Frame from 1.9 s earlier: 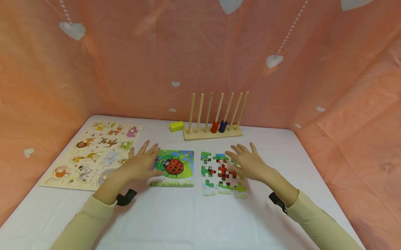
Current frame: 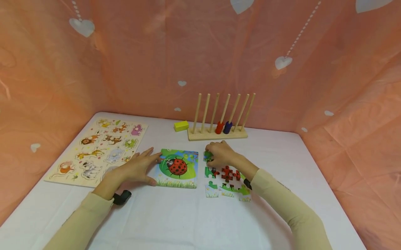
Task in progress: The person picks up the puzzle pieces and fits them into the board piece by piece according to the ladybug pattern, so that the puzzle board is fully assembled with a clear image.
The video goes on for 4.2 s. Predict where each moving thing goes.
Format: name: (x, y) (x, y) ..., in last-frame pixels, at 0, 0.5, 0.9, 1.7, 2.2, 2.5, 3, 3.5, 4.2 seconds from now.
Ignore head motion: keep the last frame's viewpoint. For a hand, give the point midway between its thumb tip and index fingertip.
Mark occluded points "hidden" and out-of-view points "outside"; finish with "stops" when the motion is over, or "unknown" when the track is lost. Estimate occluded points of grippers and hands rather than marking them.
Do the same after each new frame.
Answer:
green and blue corner puzzle piece: (209, 156) (208, 156) (207, 156) (168, 155) stops
right hand: (203, 159) (204, 157) (204, 151) (172, 157) (168, 155) (169, 161) (170, 170) unknown

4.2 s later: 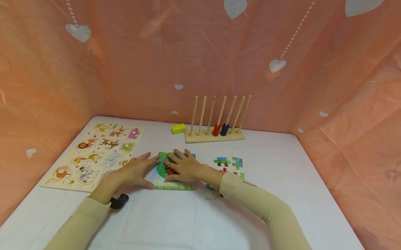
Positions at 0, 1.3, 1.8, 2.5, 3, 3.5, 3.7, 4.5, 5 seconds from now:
blue, green and red edge puzzle piece: (222, 161) (221, 161) (221, 160) (207, 156) (183, 157) (178, 157) stops
right hand: (161, 170) (219, 161) (220, 161) (203, 153) (180, 154) (173, 156) (172, 157) stops

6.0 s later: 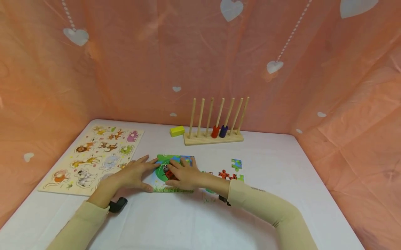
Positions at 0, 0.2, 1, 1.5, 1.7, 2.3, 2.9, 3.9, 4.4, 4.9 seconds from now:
blue corner puzzle piece: (236, 164) (236, 164) (236, 164) (236, 164) (236, 164) (236, 164) (237, 164) (237, 161) (212, 157) (189, 161)
right hand: (164, 173) (163, 174) (163, 175) (178, 167) (200, 162) (235, 162) (235, 163) (235, 158) (210, 154) (189, 158)

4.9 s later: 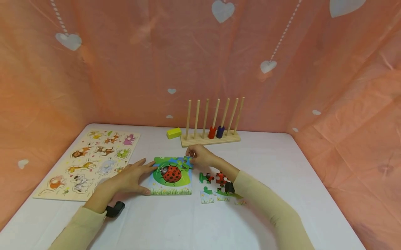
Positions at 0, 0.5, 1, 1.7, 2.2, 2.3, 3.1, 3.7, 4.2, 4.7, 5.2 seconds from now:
right hand: (186, 160) (181, 163) (180, 165) (178, 166) (178, 166) (178, 166) (177, 164) (179, 177) unknown

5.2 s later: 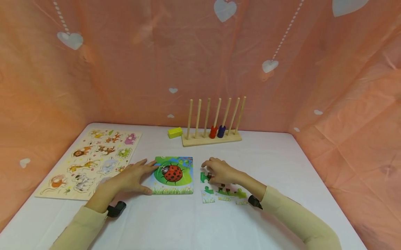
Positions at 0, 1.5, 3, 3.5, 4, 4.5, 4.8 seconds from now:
ladybug head puzzle piece: (206, 177) (201, 173) (162, 173) stops
right hand: (202, 175) (198, 170) (162, 176) (161, 176) (160, 176) (156, 188) (154, 192)

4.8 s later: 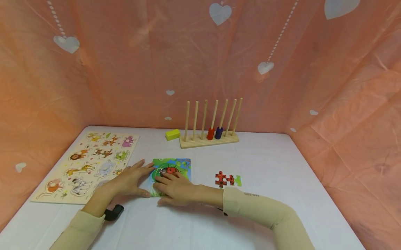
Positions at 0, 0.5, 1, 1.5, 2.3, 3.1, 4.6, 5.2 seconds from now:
red spotted ladybug body puzzle piece: (221, 179) (221, 179) (221, 179) (221, 179) (221, 177) (219, 176) (171, 170) (170, 174)
right hand: (152, 195) (152, 196) (153, 191) (182, 177) (217, 179) (217, 178) (168, 172) (166, 176)

